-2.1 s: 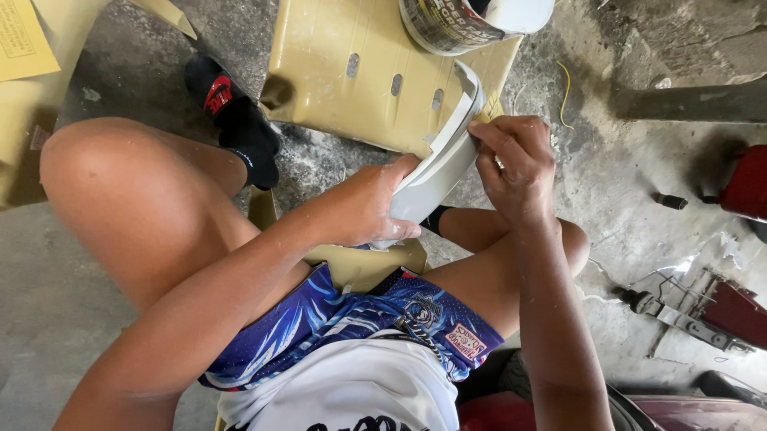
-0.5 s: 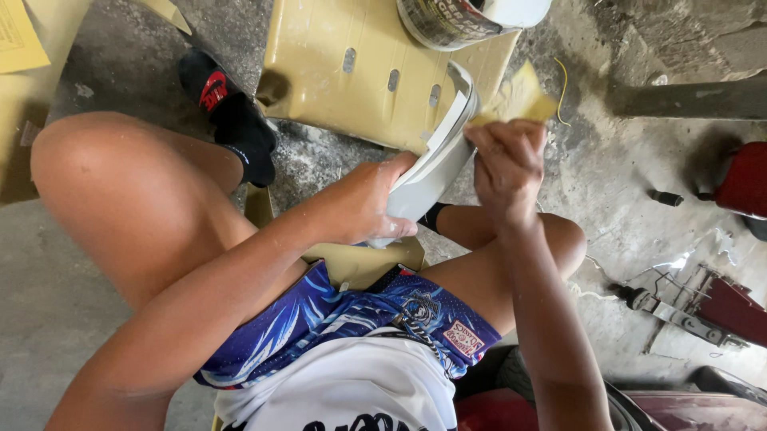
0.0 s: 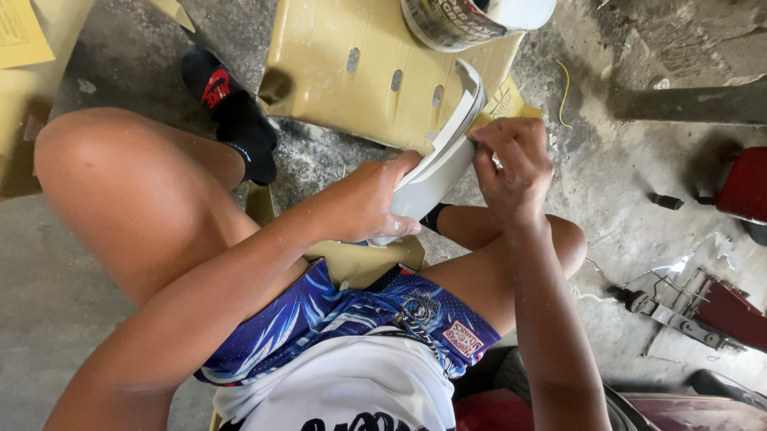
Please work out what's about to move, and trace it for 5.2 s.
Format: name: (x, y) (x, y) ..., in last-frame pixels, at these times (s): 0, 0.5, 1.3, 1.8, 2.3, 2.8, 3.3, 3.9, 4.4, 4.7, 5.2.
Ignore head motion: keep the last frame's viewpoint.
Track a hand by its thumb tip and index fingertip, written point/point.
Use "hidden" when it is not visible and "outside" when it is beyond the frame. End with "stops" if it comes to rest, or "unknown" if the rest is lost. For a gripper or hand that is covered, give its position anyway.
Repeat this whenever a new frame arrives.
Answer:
curved gray plastic cover: (439, 162) (436, 164) (437, 165) (432, 162) (436, 152) (438, 158) (439, 80) outside outside outside (409, 42)
black sandpaper piece with yellow backing: (506, 108) (524, 99) (523, 111) (508, 126) (487, 141) (479, 145) outside outside outside outside (448, 93)
left hand: (415, 229)/(424, 171) (413, 229)/(421, 174) (410, 229)/(414, 176) (408, 226)/(411, 175) (407, 227)/(411, 176) (410, 231)/(415, 183) (399, 196)/(403, 141) (395, 120)/(402, 54) (397, 121)/(404, 56) (404, 107)/(409, 39) (381, 94)/(392, 95)
right hand: (484, 137)/(479, 130) (476, 150)/(462, 137) (476, 147)/(462, 132) (465, 164)/(448, 146) (461, 177)/(439, 165) (457, 195)/(436, 182) outside outside outside outside (440, 78)/(477, 46)

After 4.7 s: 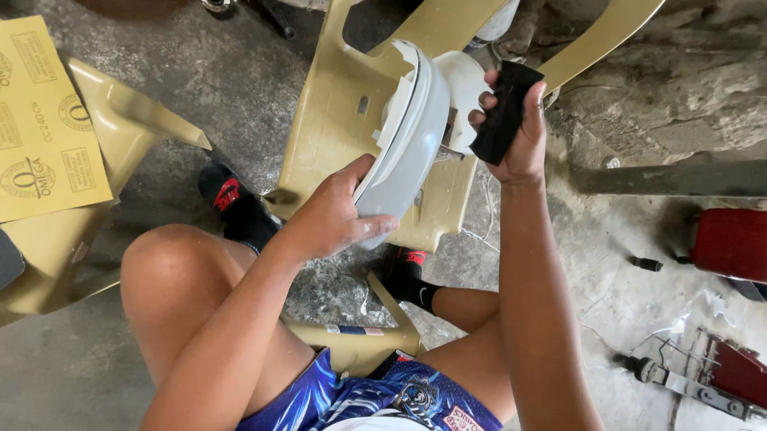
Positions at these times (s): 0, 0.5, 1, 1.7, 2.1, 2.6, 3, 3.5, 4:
curved gray plastic cover: (407, 141) (393, 177) (398, 206) (404, 196) (403, 194) (406, 203) (403, 201) (395, 202) (402, 202)
black sandpaper piece with yellow backing: (505, 111) (425, 207) (408, 244) (426, 213) (427, 216) (419, 243) (420, 233) (423, 204) (422, 228)
left hand: (393, 225)/(393, 178) (375, 216)/(382, 211) (377, 233)/(390, 234) (388, 238)/(384, 248) (386, 235)/(382, 248) (386, 233)/(385, 243) (386, 230)/(382, 243) stops
right hand: (548, 84)/(506, 71) (418, 199)/(444, 173) (388, 233)/(415, 235) (404, 207)/(426, 213) (402, 212)/(424, 216) (401, 213)/(423, 219) (397, 211)/(420, 217) (397, 203)/(416, 206) (402, 208)/(424, 210)

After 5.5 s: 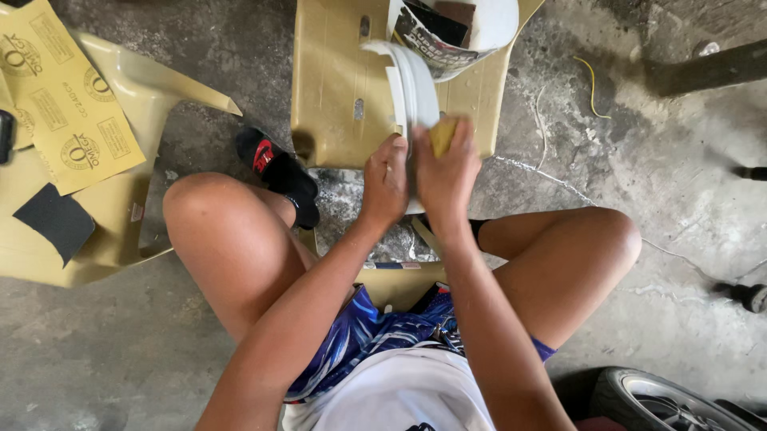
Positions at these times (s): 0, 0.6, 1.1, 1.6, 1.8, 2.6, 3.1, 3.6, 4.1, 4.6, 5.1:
curved gray plastic cover: (416, 114) (414, 115) (413, 121) (402, 117) (405, 102) (407, 113) (405, 122) (398, 129) (403, 137) (417, 139) (409, 136)
black sandpaper piece with yellow backing: (442, 135) (446, 117) (446, 96) (446, 7) (435, 8) outside (426, 103) (406, 111) (410, 103) (426, 87) (417, 120)
left hand: (399, 138)/(407, 157) (402, 141)/(405, 162) (402, 144)/(407, 160) (379, 132)/(403, 141) (380, 124)/(407, 134) (383, 122)/(406, 132) (380, 117)/(394, 116) (383, 114)/(405, 125) (389, 117)/(409, 134) (403, 124)/(419, 141) (399, 119)/(418, 139)
right hand: (418, 124)/(441, 124) (419, 107)/(443, 108) (417, 99)/(441, 95) (446, 15)/(469, 4) (433, 25)/outside outside (416, 113)/(419, 96) (407, 131)/(406, 123) (412, 120)/(406, 114) (428, 115)/(420, 107) (424, 124)/(414, 115)

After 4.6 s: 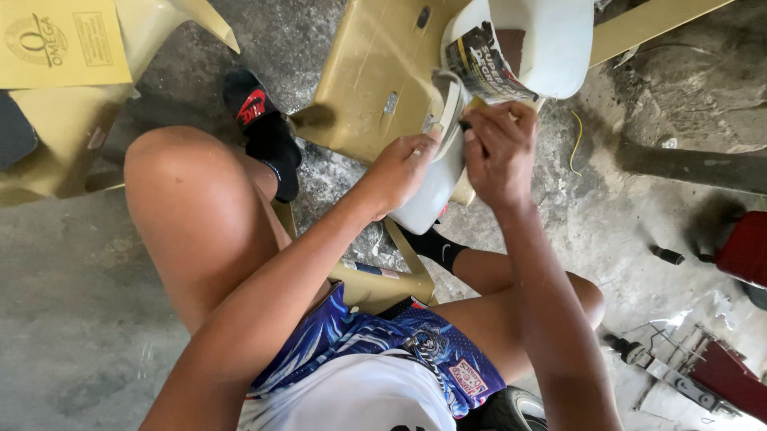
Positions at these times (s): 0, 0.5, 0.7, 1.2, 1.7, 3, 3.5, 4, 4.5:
curved gray plastic cover: (441, 158) (436, 154) (442, 157) (434, 158) (428, 145) (452, 143) (447, 161) (445, 153) (453, 164)
black sandpaper piece with yellow backing: (472, 114) (453, 143) (469, 124) (449, 149) (518, 150) (451, 168) (478, 143) (446, 171) (480, 145)
left hand: (434, 140)/(441, 159) (434, 135)/(441, 159) (435, 136)/(443, 158) (435, 139)/(443, 151) (459, 105)/(414, 128) (434, 208)/(449, 136) (433, 212)/(449, 138) (428, 220)/(450, 136) (459, 200)/(450, 148)
right hand: (465, 141)/(459, 130) (459, 150)/(451, 136) (458, 155)/(452, 143) (456, 155)/(450, 147) (540, 143)/(535, 142) (467, 168)/(446, 148) (469, 176)/(449, 158) (470, 177)/(447, 155) (477, 168)/(455, 146)

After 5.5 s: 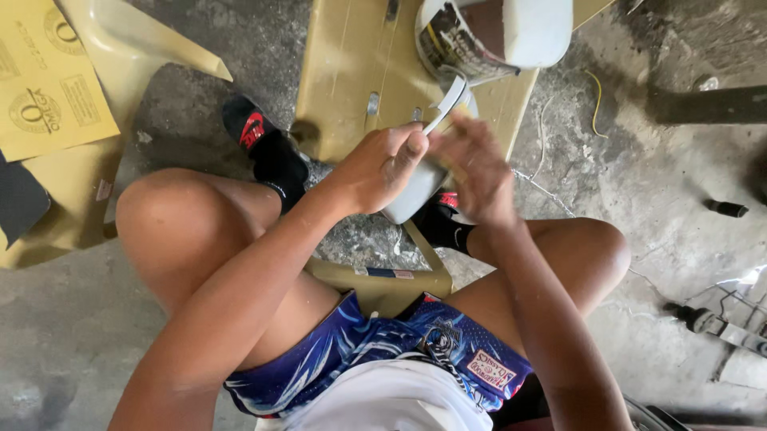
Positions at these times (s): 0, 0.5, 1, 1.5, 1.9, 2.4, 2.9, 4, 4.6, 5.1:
curved gray plastic cover: (427, 162) (427, 165) (430, 163) (425, 159) (421, 168) (425, 164) (435, 167) (427, 175) (472, 183) (533, 220)
black sandpaper piece with yellow backing: (453, 129) (446, 165) (469, 142) (440, 164) (440, 166) (450, 145) (464, 137) (452, 151) (540, 120) (595, 166)
left hand: (421, 140)/(413, 159) (428, 141)/(428, 160) (431, 128)/(428, 151) (427, 131)/(417, 160) (432, 136)/(438, 153) (430, 137)/(432, 155) (433, 135)/(430, 154) (427, 153)/(426, 170) (429, 227)/(417, 210) (508, 280)/(481, 226)
right hand: (456, 163)/(436, 145) (445, 165)/(431, 148) (454, 156)/(446, 134) (461, 170)/(434, 146) (460, 177)/(434, 151) (442, 170)/(435, 150) (456, 149)/(460, 121) (446, 173)/(441, 148) (545, 140)/(506, 122) (605, 184)/(555, 181)

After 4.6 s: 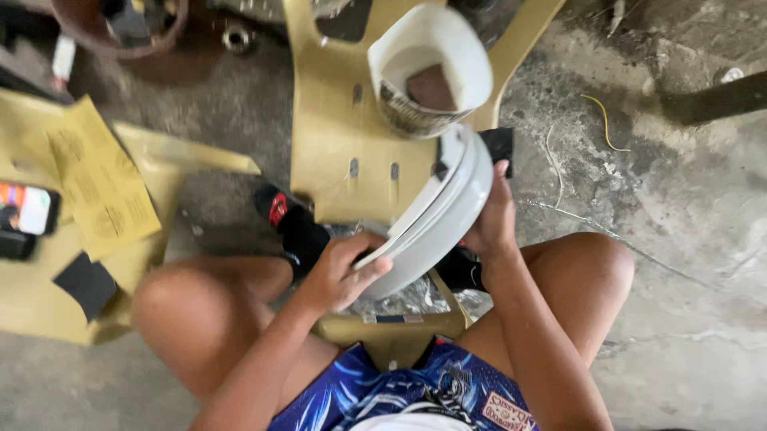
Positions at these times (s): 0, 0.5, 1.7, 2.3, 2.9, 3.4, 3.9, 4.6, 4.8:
curved gray plastic cover: (437, 218) (487, 241) (444, 247) (395, 191) (397, 187) (413, 177) (427, 183) (413, 182) (414, 184)
black sandpaper piece with yellow backing: (494, 150) (544, 179) (540, 165) (435, 177) (420, 194) (433, 195) (450, 200) (453, 190) (442, 188)
left hand: (392, 262)/(388, 250) (457, 300)/(434, 253) (420, 248)/(430, 257) (407, 190)/(407, 186) (411, 197)/(414, 195) (432, 198)/(414, 200) (446, 202)/(437, 199) (435, 201)/(432, 191) (433, 200)/(431, 189)
right hand: (503, 166)/(465, 158) (557, 194)/(514, 201) (551, 179)/(530, 181) (458, 182)/(456, 173) (450, 189)/(465, 136) (471, 198)/(462, 173) (464, 204)/(468, 197) (466, 192)/(482, 189) (444, 207)/(458, 197)

